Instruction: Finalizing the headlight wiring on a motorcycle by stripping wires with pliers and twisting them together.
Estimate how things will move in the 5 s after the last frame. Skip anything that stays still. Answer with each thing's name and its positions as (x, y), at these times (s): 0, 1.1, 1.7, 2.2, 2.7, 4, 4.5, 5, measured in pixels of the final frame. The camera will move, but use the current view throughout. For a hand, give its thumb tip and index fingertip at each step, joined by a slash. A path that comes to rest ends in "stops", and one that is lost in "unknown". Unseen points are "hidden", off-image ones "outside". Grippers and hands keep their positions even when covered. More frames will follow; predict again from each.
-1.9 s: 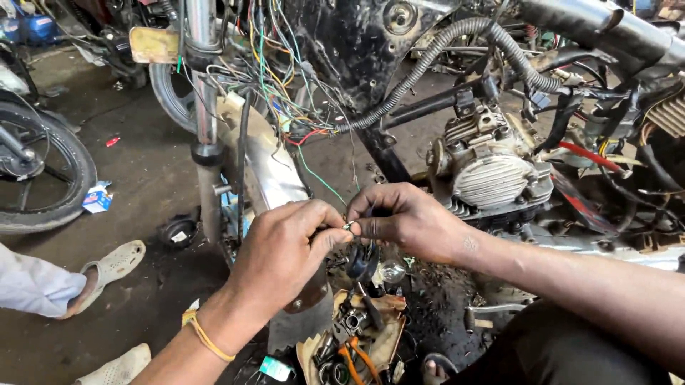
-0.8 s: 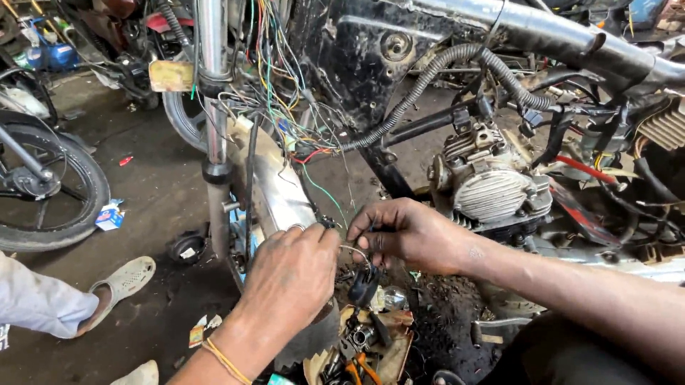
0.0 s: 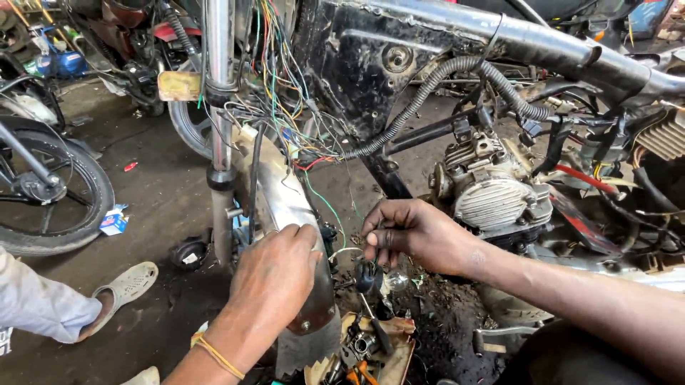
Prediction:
headlight bulb with black socket and wire leads: (375, 278) (345, 277) (369, 289) (368, 260) (374, 266) (385, 281) (374, 278) (355, 292)
green harness wire: (330, 209) (309, 190) (303, 181) (303, 184) (308, 187) stops
thin gray harness wire: (350, 187) (335, 172) (338, 164) (334, 169) (329, 174) (352, 176) (349, 172) (344, 170)
left hand: (315, 256)/(304, 253) (339, 212)/(341, 221) (320, 194)/(325, 221) (347, 218)/(339, 223) (339, 222)/(329, 225) (358, 222)/(358, 221) (384, 293)/(361, 255) (357, 281)/(356, 244)
right hand: (368, 239)/(367, 242) (369, 318)/(355, 320) (386, 200)/(378, 212) (377, 212)/(376, 228) (376, 217)/(371, 229) (364, 223)/(367, 225) (357, 224)/(364, 228) (354, 221)/(352, 213)

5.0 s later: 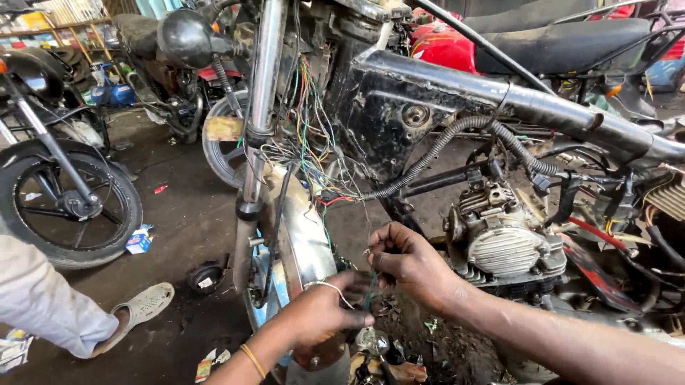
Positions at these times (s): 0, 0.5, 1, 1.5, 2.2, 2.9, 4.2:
headlight bulb with black socket and wire leads: (368, 329) (311, 298) (284, 255) (282, 255) stops
green harness wire: (326, 230) (269, 227) (280, 190) (286, 184) (278, 181) (274, 192) (280, 191)
thin gray harness wire: (365, 211) (338, 184) hidden hidden hidden hidden hidden
left hand: (371, 318)/(371, 280) (302, 234)/(292, 218) (273, 214)/(276, 209) (248, 212)/(276, 216) (251, 216)/(276, 227) (303, 267)/(268, 243) (283, 251)/(276, 237)
right hand: (371, 258)/(369, 250) (303, 223)/(299, 228) (291, 207)/(289, 212) (276, 191)/(271, 187) (278, 199)/(270, 196) (268, 197)/(269, 201) (277, 204)/(270, 197)

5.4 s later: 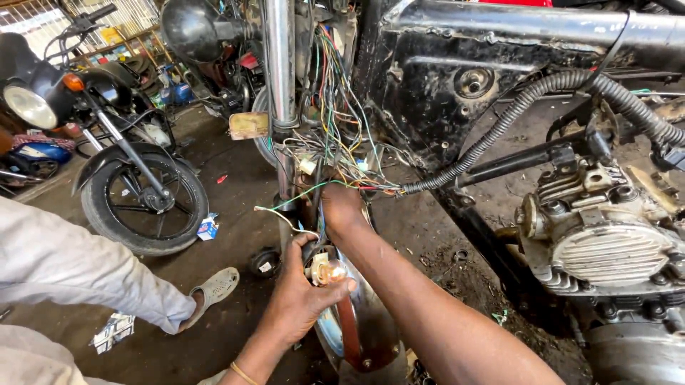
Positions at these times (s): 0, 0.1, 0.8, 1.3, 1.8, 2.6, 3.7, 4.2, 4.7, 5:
headlight bulb with black socket and wire leads: (322, 267) (322, 267) (331, 278) (361, 277) (378, 300) (387, 299) stops
left hand: (350, 283)/(319, 238) (352, 278)/(319, 239) (364, 307)/(336, 248) (379, 304)/(361, 248) (379, 317)/(376, 264) (389, 315)/(382, 265) (385, 311)/(383, 262) (384, 307)/(378, 259) (387, 313)/(382, 265) (387, 309)/(382, 264)
right hand: (319, 196)/(316, 189) (319, 197)/(313, 187) (374, 211)/(351, 229) (351, 193)/(383, 215) (404, 328)/(406, 293) (412, 327)/(407, 293) (410, 332)/(401, 288) (407, 324)/(405, 289) (409, 335)/(412, 298) (411, 334)/(412, 292)

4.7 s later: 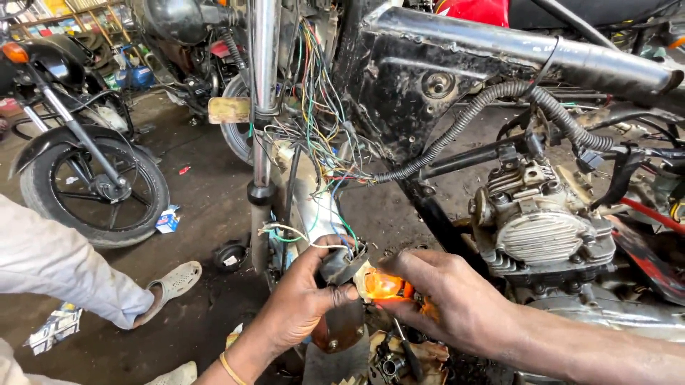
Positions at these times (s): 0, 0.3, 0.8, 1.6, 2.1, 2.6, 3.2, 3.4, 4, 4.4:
headlight bulb with black socket and wire leads: (362, 276) (361, 273) (360, 275) (361, 313) (365, 328) (359, 320) (342, 303) (371, 322) (403, 329) (408, 320)
left hand: (361, 289)/(357, 247) (361, 285)/(357, 246) (357, 291)/(358, 245) (355, 283)/(351, 279) (360, 294)/(356, 292) (343, 273)/(341, 278) (312, 234)/(314, 245) (352, 266)/(356, 242) (382, 299)/(383, 295) (354, 269)/(354, 264)
right hand: (381, 306)/(384, 274) (382, 306)/(384, 270) (377, 309)/(374, 264) (376, 315)/(374, 284) (380, 254)/(381, 261) (378, 258)/(379, 262) (384, 262)/(374, 254) (390, 260)/(385, 253) (369, 279)/(370, 281) (376, 272)/(372, 273)

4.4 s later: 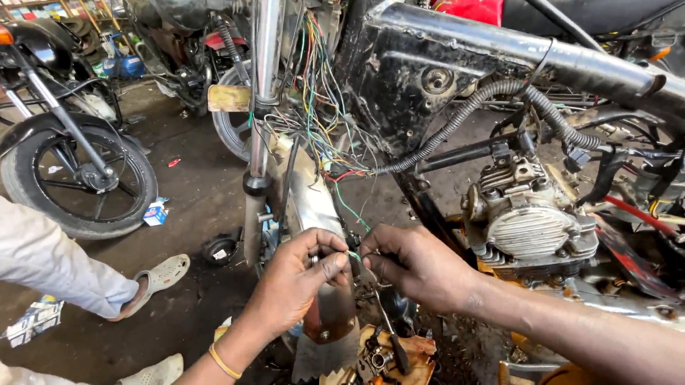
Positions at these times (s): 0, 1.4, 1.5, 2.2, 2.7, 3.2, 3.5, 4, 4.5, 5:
headlight bulb with black socket and wire leads: (398, 308) (406, 314) (402, 316) (399, 312) (380, 309) (388, 307) (384, 306) (371, 308) (377, 322) (393, 313)
green harness wire: (349, 210) (349, 210) (349, 210) (338, 212) (334, 213) (337, 212) (337, 213) (338, 214) (347, 214) (337, 214)
left hand: (346, 258)/(347, 254) (356, 276)/(361, 261) (360, 270)/(358, 259) (338, 259)/(333, 259) (352, 258)/(357, 253) (350, 259)/(357, 253) (355, 254)/(356, 263) (346, 257)/(342, 271) (338, 255)/(333, 273) (321, 228)/(323, 273)
right hand: (368, 261)/(365, 262) (364, 266)/(372, 271) (363, 263)/(368, 269) (366, 273)/(376, 264) (366, 269)/(360, 254) (370, 264)/(367, 244) (367, 269)/(364, 251) (356, 289)/(356, 274) (358, 296)/(365, 303) (380, 283)/(386, 290)

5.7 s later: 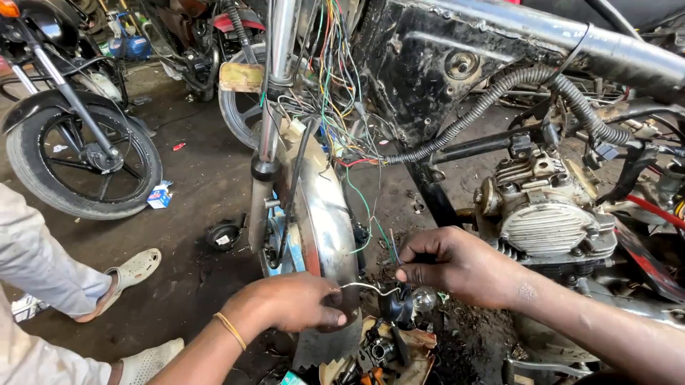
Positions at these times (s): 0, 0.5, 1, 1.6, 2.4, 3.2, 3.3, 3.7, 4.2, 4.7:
headlight bulb with black socket and wire leads: (407, 306) (402, 304) (392, 308) (388, 314) (396, 308) (295, 308) (290, 301) (309, 301) (309, 295) (334, 284)
thin gray harness wire: (379, 182) (379, 182) (379, 182) (379, 182) hidden (371, 108) (368, 108) (364, 118) (372, 120) (355, 122)
left hand: (341, 319)/(333, 302) (341, 323)/(332, 298) (340, 324)/(330, 301) (359, 332)/(344, 307) (381, 253)/(389, 243) (238, 188)/(253, 189) (229, 182)/(247, 186) (264, 180)/(276, 186) (289, 183)/(303, 191) (337, 192)/(359, 160)
right hand: (396, 276)/(411, 283) (397, 280)/(414, 285) (394, 296)/(402, 296) (388, 297)/(387, 307) (387, 243)/(379, 244) (391, 120)/(388, 116) (386, 127)/(384, 119) (375, 138)/(369, 122) (389, 139)/(384, 128) (376, 143)/(348, 145)

